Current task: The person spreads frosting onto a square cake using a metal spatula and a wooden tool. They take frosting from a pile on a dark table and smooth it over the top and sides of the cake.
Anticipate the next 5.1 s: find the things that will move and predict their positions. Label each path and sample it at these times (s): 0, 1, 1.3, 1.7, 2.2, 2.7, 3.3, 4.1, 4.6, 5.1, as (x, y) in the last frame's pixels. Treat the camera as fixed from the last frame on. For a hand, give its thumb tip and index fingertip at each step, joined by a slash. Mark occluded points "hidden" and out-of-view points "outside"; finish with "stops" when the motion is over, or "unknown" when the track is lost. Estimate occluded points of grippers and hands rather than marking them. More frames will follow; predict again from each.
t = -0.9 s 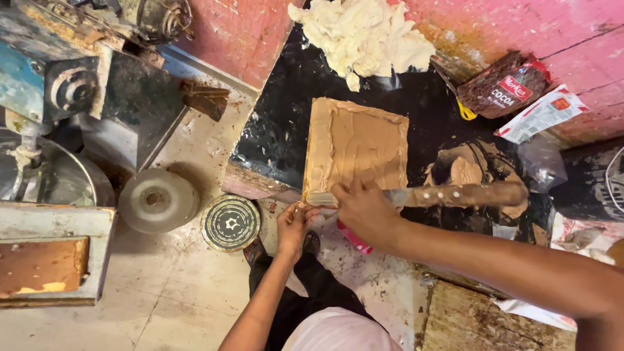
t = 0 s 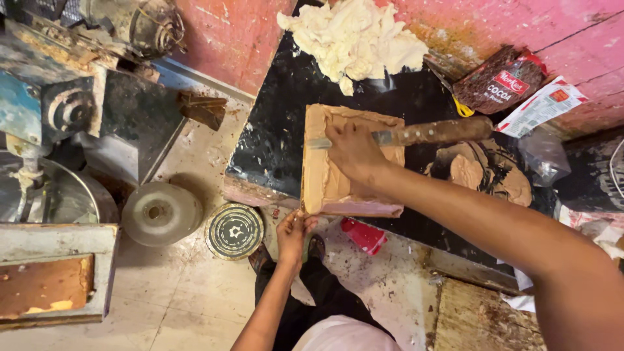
long metal spatula with wooden handle: (400, 136) (415, 184) (450, 199) (467, 222) (459, 161) (401, 107) (400, 103) (430, 206) (476, 220) (438, 224)
left hand: (300, 213)/(307, 210) (296, 212)/(303, 212) (289, 214)/(294, 216) (291, 220)/(292, 219) (294, 215)/(299, 213) (299, 213)/(306, 212) (300, 214)/(306, 213) (297, 213)/(302, 212) (287, 215)/(289, 215) (288, 212)/(291, 210)
right hand: (342, 154)/(344, 148) (365, 190)/(358, 184) (452, 219)/(454, 215) (470, 245)/(471, 237) (401, 162)/(394, 158) (342, 129)/(347, 130) (345, 126)/(345, 124) (379, 207)/(374, 196) (470, 227)/(473, 223) (433, 231)/(425, 220)

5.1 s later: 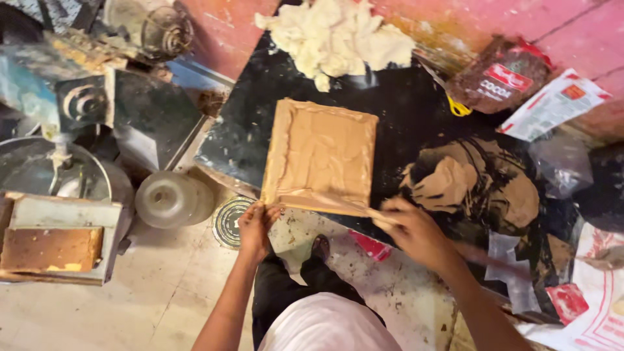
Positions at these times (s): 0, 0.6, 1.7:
long metal spatula with wooden handle: (390, 220) (334, 172) (307, 159)
left hand: (260, 205)/(265, 204) (263, 202)/(271, 201) (260, 221)/(267, 212)
right hand: (384, 228)/(378, 216) (283, 199)/(286, 193) (291, 213)/(297, 205)

